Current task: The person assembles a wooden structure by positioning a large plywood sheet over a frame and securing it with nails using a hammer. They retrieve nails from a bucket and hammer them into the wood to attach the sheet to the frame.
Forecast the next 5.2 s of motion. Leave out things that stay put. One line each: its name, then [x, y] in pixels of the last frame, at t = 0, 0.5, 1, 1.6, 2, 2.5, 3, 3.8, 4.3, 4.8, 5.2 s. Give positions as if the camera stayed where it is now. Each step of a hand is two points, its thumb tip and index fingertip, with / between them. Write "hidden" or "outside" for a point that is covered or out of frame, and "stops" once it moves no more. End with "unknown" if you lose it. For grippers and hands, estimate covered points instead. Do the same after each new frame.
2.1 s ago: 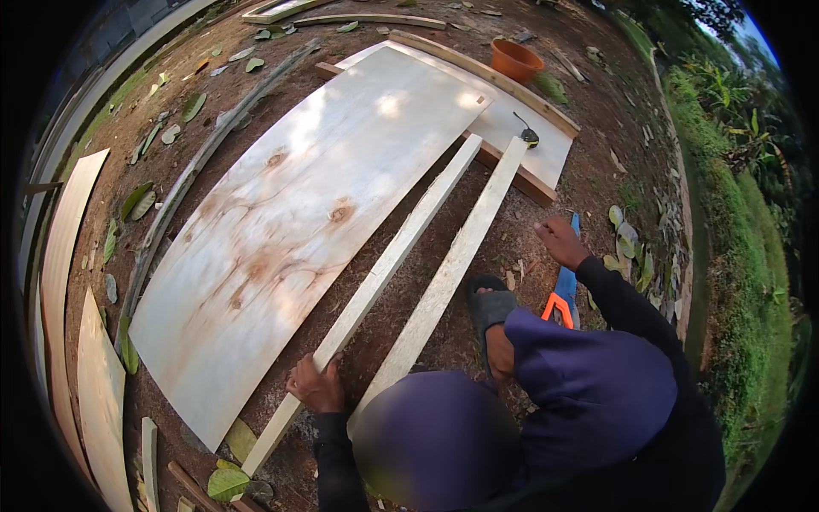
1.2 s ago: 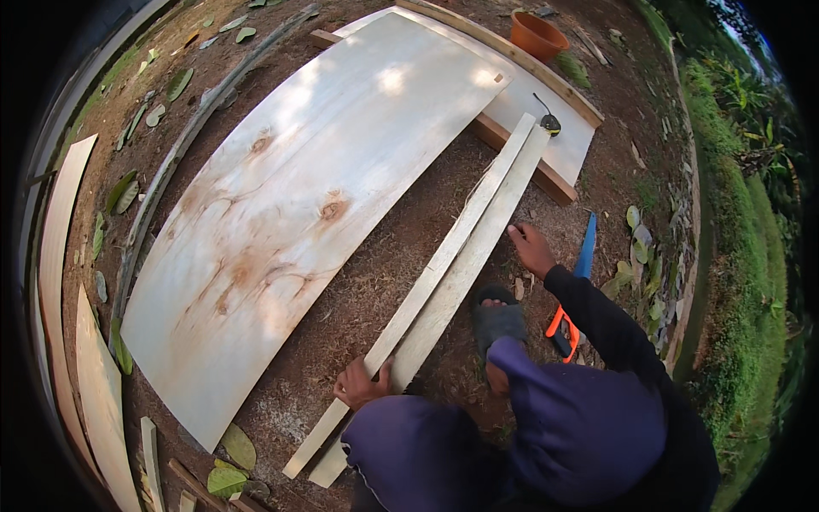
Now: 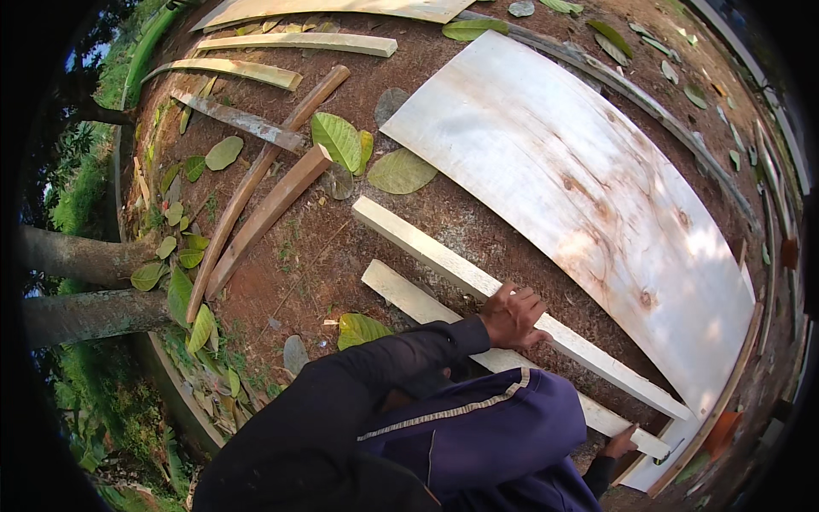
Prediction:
long pale wooden beam: [544, 325] [541, 175] [329, 101] [513, 158] stops
long pale wooden beam: [505, 361] [498, 364] [522, 382] [532, 388] [533, 386] [575, 375] [613, 322] [660, 400] [643, 398] [654, 406] [650, 407]
large knotted plywood sheet: [608, 224] [608, 224] [608, 224] [608, 224] [626, 228] [639, 241] [631, 233] [613, 234] [575, 215] [589, 215] [587, 216]
left hand: [546, 336]/[533, 313] [385, 227]/[362, 227] [278, 160]/[260, 163] [507, 210]/[497, 224] [527, 198]/[519, 204] [505, 171]/[511, 174] [470, 156]/[472, 158] [437, 155]/[437, 158] [470, 179]/[452, 169] [456, 178]/[456, 174] [421, 155]/[433, 149]
right hand: [638, 421]/[632, 438] [630, 425]/[630, 444] [625, 428]/[627, 448] [621, 426]/[621, 439] [618, 416]/[608, 418] [631, 397]/[627, 396] [663, 374]/[662, 371] [696, 420]/[693, 432] [688, 417]/[685, 425] stops

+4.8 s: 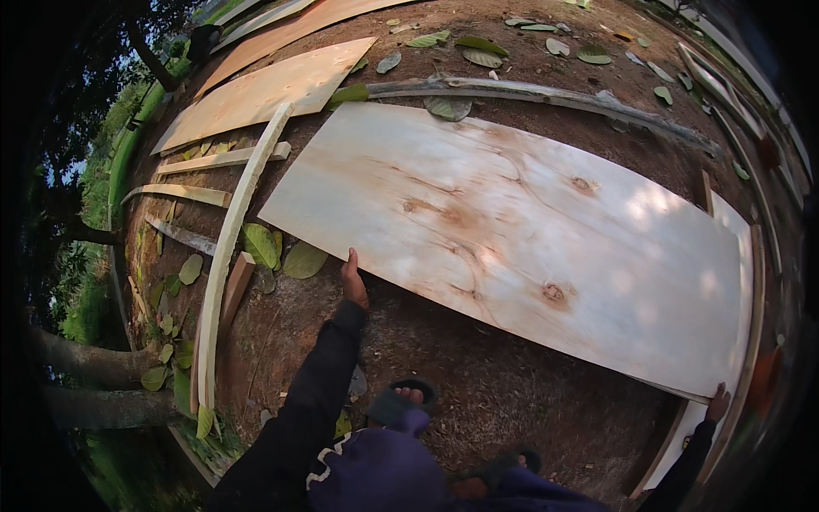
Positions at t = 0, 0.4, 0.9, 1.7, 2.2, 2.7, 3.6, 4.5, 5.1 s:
long pale wooden beam: [672, 390] [666, 394] [555, 363] [561, 368] [554, 372] [541, 373] [564, 381] [502, 357] [503, 357]
large knotted plywood sheet: [531, 230] [528, 233] [541, 238] [556, 257] [550, 257] [545, 258] [561, 273] [513, 239] [527, 243]
left hand: [350, 249]/[359, 244] [315, 238]/[332, 228] [302, 250]/[308, 255] [314, 226]/[323, 229] [311, 228]/[319, 230] [299, 230]/[304, 231] [309, 238]/[315, 245] [319, 258]/[317, 256] [328, 255]/[330, 257]
right hand: [724, 382]/[722, 388] [718, 385]/[715, 390] [719, 383]/[724, 383] [718, 396]/[717, 396] [716, 402]/[715, 401] [717, 410]/[718, 409] [706, 416]/[704, 414] [712, 413]/[717, 409] [719, 407]/[725, 413]

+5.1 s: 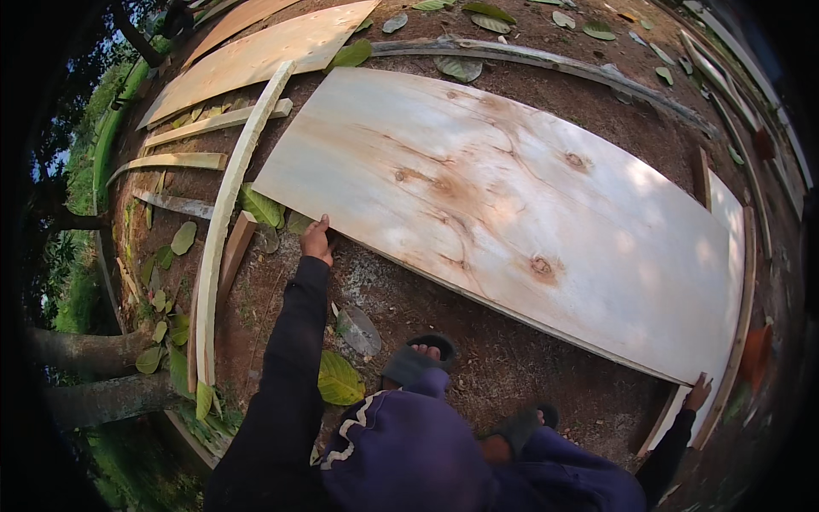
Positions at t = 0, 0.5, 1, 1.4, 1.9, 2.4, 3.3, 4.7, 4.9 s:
long pale wooden beam: [505, 314] [514, 331] [529, 331] [526, 328] [517, 324] [513, 322] [519, 322] [515, 326] [536, 325]
large knotted plywood sheet: [518, 205] [525, 215] [539, 230] [550, 237] [548, 234] [548, 237] [553, 236] [553, 238] [577, 233]
left hand: [324, 213]/[324, 217] [290, 212]/[294, 215] [289, 203]/[291, 207] [292, 197]/[297, 207] [288, 198]/[293, 205] [288, 199]/[293, 206] [285, 197]/[292, 202] [280, 202]/[262, 203] [340, 191]/[316, 176]
right hand: [705, 372]/[711, 379] [691, 373]/[695, 372] [676, 378]/[693, 377] [676, 386]/[695, 382] [675, 384]/[691, 379] [691, 389]/[691, 380] [693, 382]/[691, 377] [606, 430]/[620, 433] [543, 470]/[558, 480]

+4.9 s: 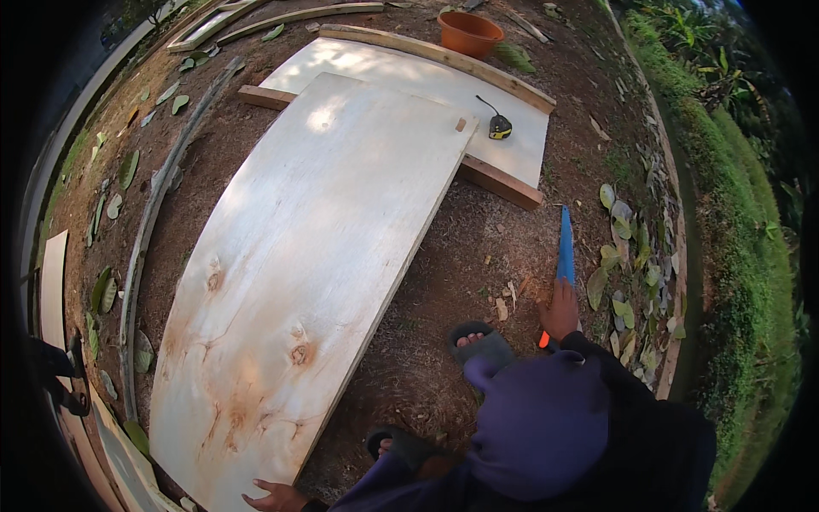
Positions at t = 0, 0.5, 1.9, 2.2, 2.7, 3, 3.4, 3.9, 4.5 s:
blue handsaw with orange handle: [564, 282] [572, 303] [568, 163] [569, 175] stops
left hand: [251, 480]/[241, 495] [324, 363]/[287, 353] [326, 255]/[303, 238] [295, 342]/[306, 350] [532, 360]/[516, 326] [463, 273]/[473, 272] [410, 169]/[397, 159] [402, 138]/[375, 132] [392, 144]/[372, 135]
right hand: [541, 300]/[556, 281] [544, 338]/[561, 337] [555, 189]/[561, 187] [527, 140]/[527, 134] [432, 54]/[426, 59] [413, 56]/[413, 63] [468, 90]/[472, 91] [459, 97]/[461, 92] [522, 128]/[525, 130]

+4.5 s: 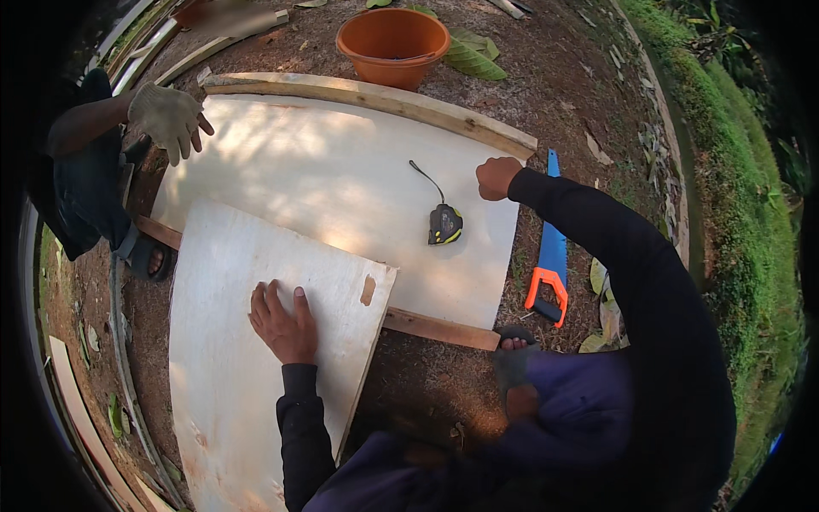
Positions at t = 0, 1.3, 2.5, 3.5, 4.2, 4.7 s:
blue handsaw with orange handle: [552, 256] [540, 188] hidden hidden hidden hidden
orange plastic bucket: [393, 49] [393, 49] [393, 46] [385, 155] [375, 142] [378, 139]
red-handled claw hammer: hidden [250, 166] [250, 166] [249, 176] [213, 150] [394, 205]
left hand: [297, 293]/[273, 283] [304, 281]/[282, 273] [304, 367]/[294, 355] [290, 173]/[275, 177] [210, 172]/[214, 174] [347, 165]/[357, 154]
right hand: [487, 187]/[491, 185] [561, 148]/[554, 151] [409, 41]/[399, 61] [444, 188]/[429, 182] [437, 156]/[447, 123] [441, 246]/[431, 218]

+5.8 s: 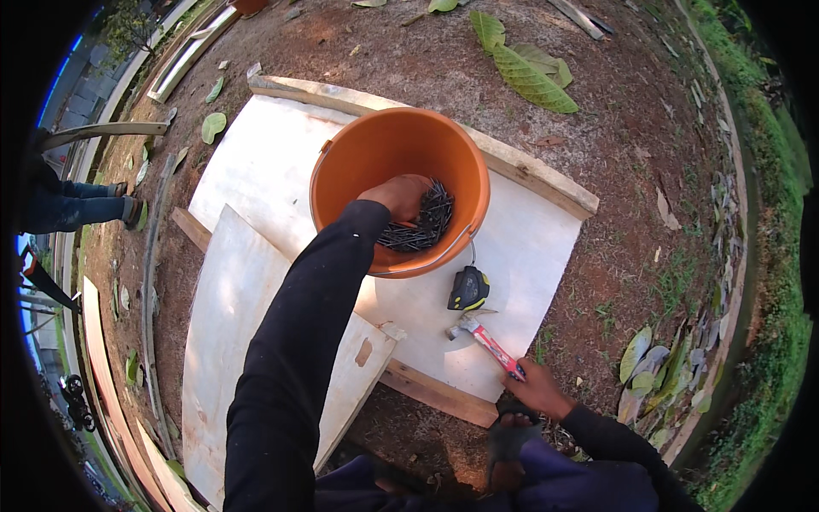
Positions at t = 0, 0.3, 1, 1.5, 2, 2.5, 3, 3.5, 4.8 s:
red-handled claw hammer: [489, 344] [484, 342] [471, 354] [470, 357] [471, 355] [470, 357] [465, 354] [452, 335] [472, 361]
handful of steel nails: hidden hidden [402, 180] [395, 172] hidden hidden hidden [352, 222] [417, 432]
left hand: [414, 217]/[426, 198] [413, 217]/[419, 209] [403, 185]/[415, 187] [392, 187]/[400, 185] [374, 166]/[366, 171] [427, 214]/[419, 195] [406, 209]/[409, 200] [350, 215]/[363, 210] [422, 436]/[429, 442]
right hand: [504, 379]/[513, 372] [499, 376]/[511, 375] [488, 382]/[501, 374] [485, 384]/[499, 376] [488, 383]/[501, 376] [487, 383]/[500, 375] [486, 380]/[495, 372] [475, 355]/[485, 341] [419, 431]/[424, 430]

